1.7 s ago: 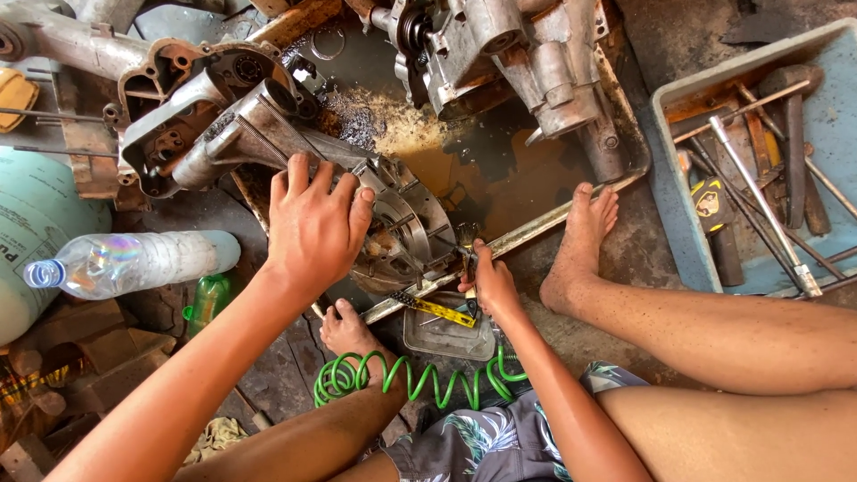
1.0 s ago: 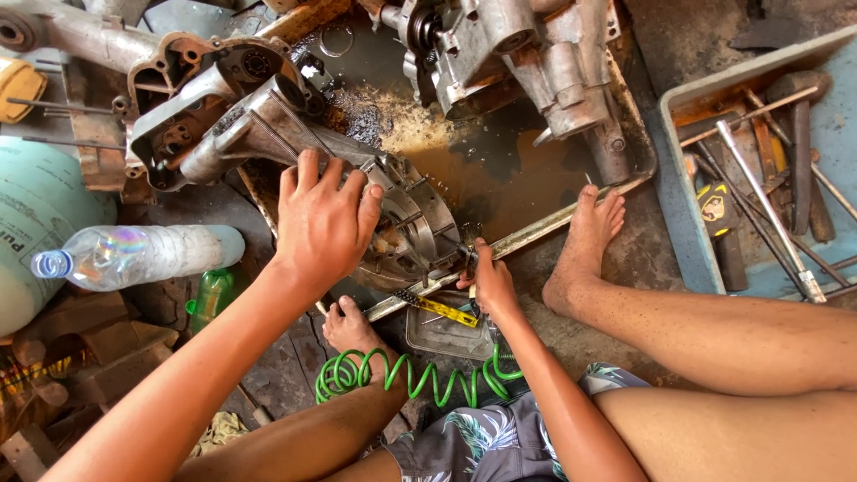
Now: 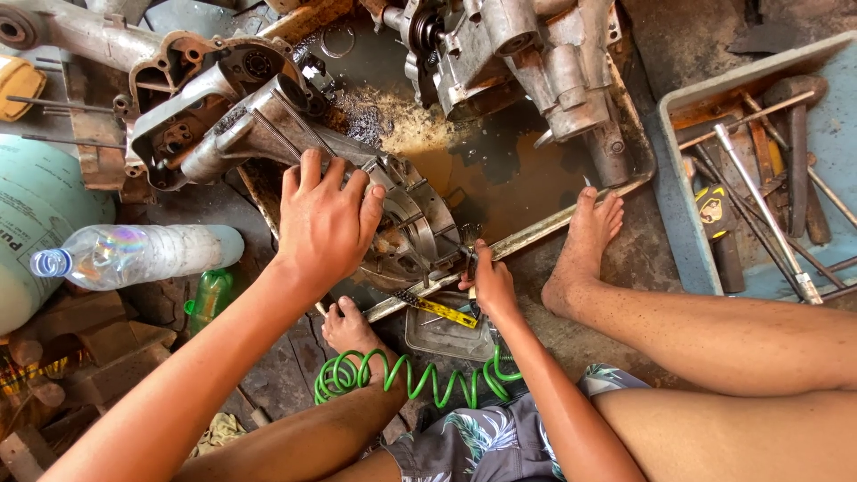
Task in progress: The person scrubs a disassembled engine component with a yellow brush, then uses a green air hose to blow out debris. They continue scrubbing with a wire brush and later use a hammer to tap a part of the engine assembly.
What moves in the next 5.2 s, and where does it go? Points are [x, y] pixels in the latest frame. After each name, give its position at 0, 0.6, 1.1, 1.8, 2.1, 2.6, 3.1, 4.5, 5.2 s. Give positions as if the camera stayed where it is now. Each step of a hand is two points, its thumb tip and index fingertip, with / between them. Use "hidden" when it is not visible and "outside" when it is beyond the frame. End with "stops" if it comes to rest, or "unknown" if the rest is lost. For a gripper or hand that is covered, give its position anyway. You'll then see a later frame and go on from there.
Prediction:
air blow gun with green coiled hose: [475, 265] [486, 259] [495, 246] [491, 249] [484, 258] [493, 245] [485, 246] [266, 283] [252, 374]
left hand: [377, 189]/[361, 194] [376, 190]/[361, 195] [376, 190]/[360, 194] [376, 190]/[357, 195] [374, 189]/[359, 195] [375, 191]/[358, 193] [375, 191]/[358, 194] [106, 299]/[173, 310] [259, 399]/[244, 395]
right hand: [480, 243]/[457, 281] [492, 229]/[468, 271] [505, 211]/[479, 256] [492, 216]/[474, 264] [474, 223]/[465, 272] [486, 214]/[482, 262] [469, 215]/[468, 263] [274, 296]/[234, 291] [335, 377]/[350, 367]

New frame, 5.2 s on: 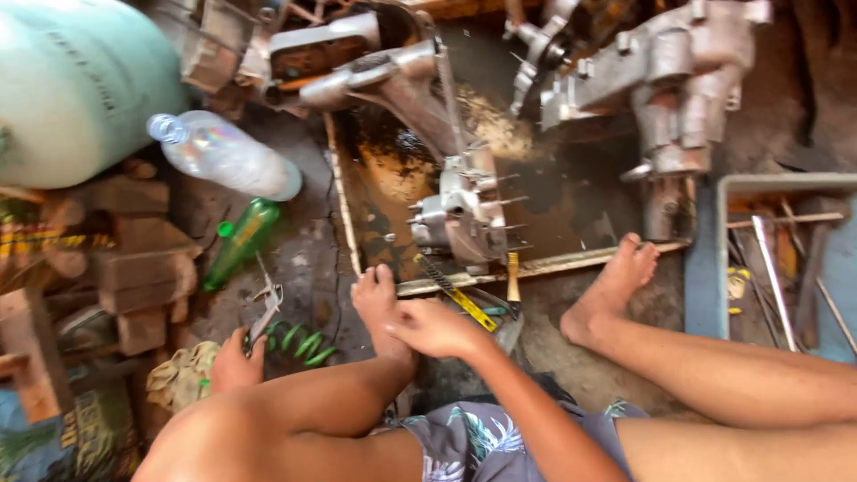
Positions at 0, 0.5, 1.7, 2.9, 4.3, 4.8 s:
air blow gun with green coiled hose: [264, 315] [299, 291] stops
paintbrush with yellow ferrule and black handle tip: [513, 278] [513, 278] [575, 236] [526, 63] [516, 125] [517, 116]
left hand: [267, 339]/[251, 332] [276, 257]/[234, 243] [472, 81]/[462, 126] [447, 38]/[457, 90] [454, 35]/[448, 81] [454, 39]/[447, 85]
right hand: [383, 330]/[392, 327] [501, 314]/[530, 277] [583, 225]/[581, 225] [524, 57]/[524, 61] [521, 142]/[518, 147] [520, 99]/[513, 108]

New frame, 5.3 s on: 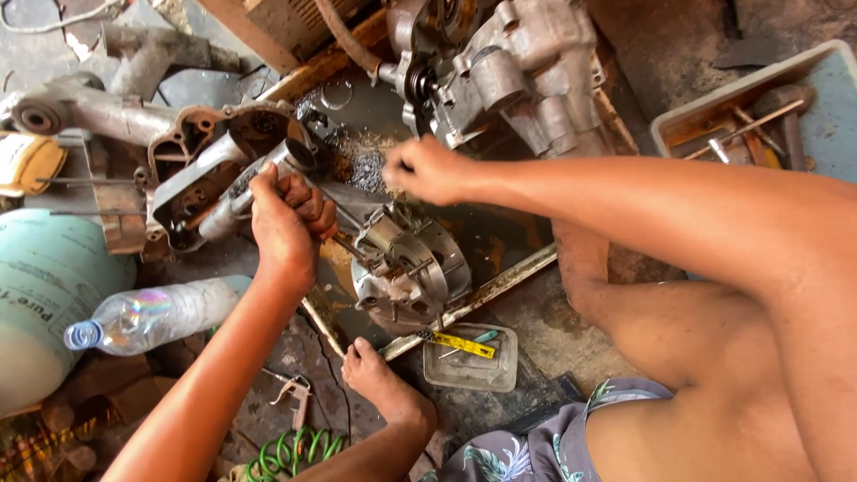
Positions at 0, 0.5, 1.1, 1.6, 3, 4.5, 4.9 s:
silver engine crankcase half with long arm: [375, 233] [363, 229] [353, 244] [337, 254] [322, 243] [334, 253] [333, 258]
paintbrush with yellow ferrule and black handle tip: [400, 175] [388, 168] [336, 154] [230, 124] [197, 134] [223, 141] [240, 131]
left hand: [272, 162]/[286, 205] [268, 158]/[289, 202] [262, 166]/[291, 202] [289, 176]/[311, 220] [300, 179]/[332, 212] [310, 173]/[345, 204] [305, 181]/[343, 201]
right hand: [385, 189]/[388, 195] [378, 178]/[381, 171] [326, 146]/[342, 165] [212, 117]/[225, 121] [181, 134]/[197, 139] [226, 160]/[233, 165] [225, 129]/[234, 128]

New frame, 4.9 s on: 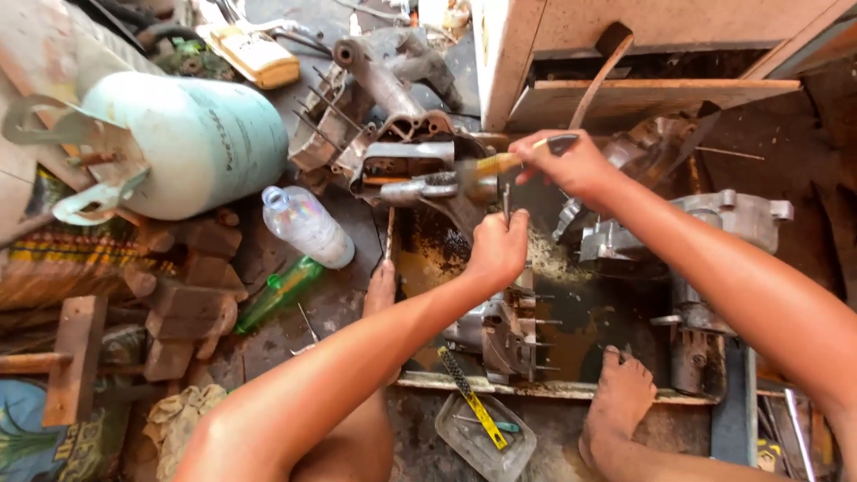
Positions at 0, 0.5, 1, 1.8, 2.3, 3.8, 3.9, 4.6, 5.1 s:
silver engine crankcase half with long arm: [493, 274] [492, 280] [501, 280] [491, 284] [491, 288] [523, 273] [520, 274] [500, 279] [495, 283]
paintbrush with yellow ferrule and black handle tip: [517, 157] [523, 164] [546, 196] [537, 218] [533, 232] hidden hidden [554, 341] [545, 354]
left hand: [524, 212]/[528, 241] [523, 213]/[526, 243] [524, 202]/[523, 247] [507, 194]/[533, 237] [504, 195]/[527, 254] [501, 194]/[509, 236] [500, 195]/[509, 237] [504, 187]/[505, 234] [504, 185]/[501, 232]
right hand: [515, 150]/[510, 152] [527, 156]/[521, 157] [532, 190]/[525, 201] [518, 225]/[521, 229] [525, 236]/[526, 239] [547, 239]/[544, 248] [550, 210]/[539, 220] [551, 367]/[547, 351] [558, 398]/[559, 385]

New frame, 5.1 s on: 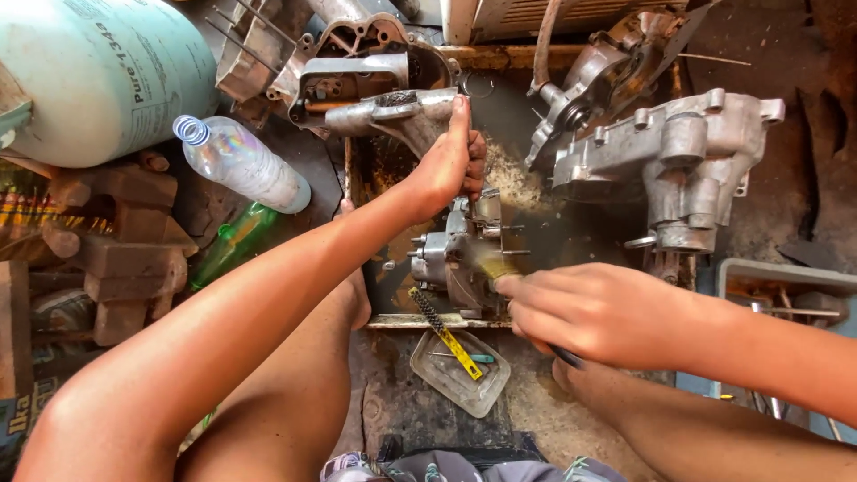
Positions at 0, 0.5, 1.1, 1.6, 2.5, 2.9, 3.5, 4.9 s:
paintbrush with yellow ferrule and black handle tip: [512, 285] [499, 286] [521, 289] [520, 284] [532, 273] [492, 284] [501, 283] [471, 326]
right hand: [526, 331]/[528, 316] [498, 337]/[504, 324] [517, 331]/[512, 323] [513, 325]/[511, 327] [529, 306]/[516, 309] [481, 323]/[494, 321] [497, 302]/[511, 307] [472, 355]/[501, 359]

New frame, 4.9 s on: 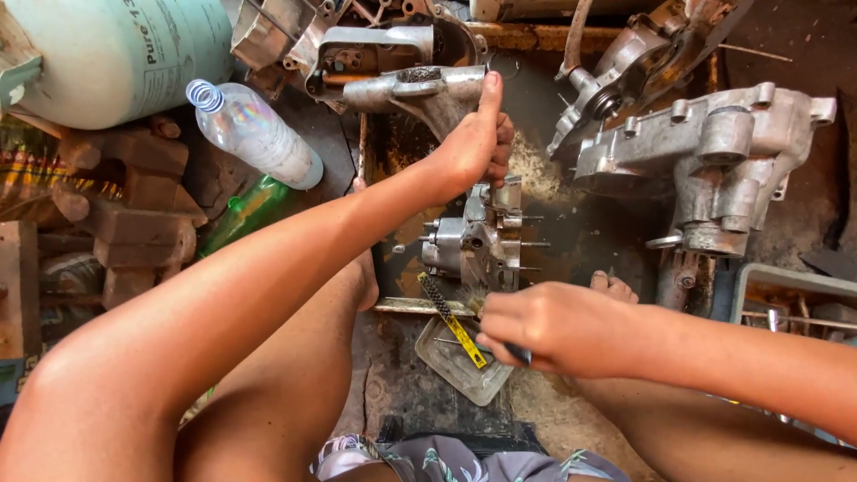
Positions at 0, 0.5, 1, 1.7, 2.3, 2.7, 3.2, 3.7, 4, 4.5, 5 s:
silver engine crankcase half with long arm: [479, 195] [471, 200] [471, 200] [473, 199] [477, 196] [476, 202] [482, 207] [489, 212] [487, 215] [479, 205] [482, 197]
paintbrush with yellow ferrule and black handle tip: [487, 316] [484, 295] [491, 320] [501, 323] [534, 292] [529, 289] [541, 289] [538, 307] [535, 294] [535, 314] [532, 290]
right hand: [487, 345]/[516, 352] [494, 358]/[500, 341] [503, 368]/[510, 374] [509, 368]/[518, 365] [551, 344]/[538, 335] [557, 346]/[519, 325] [576, 328]/[551, 336] [549, 321]/[550, 332] [540, 328]/[543, 328] [544, 345]/[540, 333] [541, 312]/[539, 310]

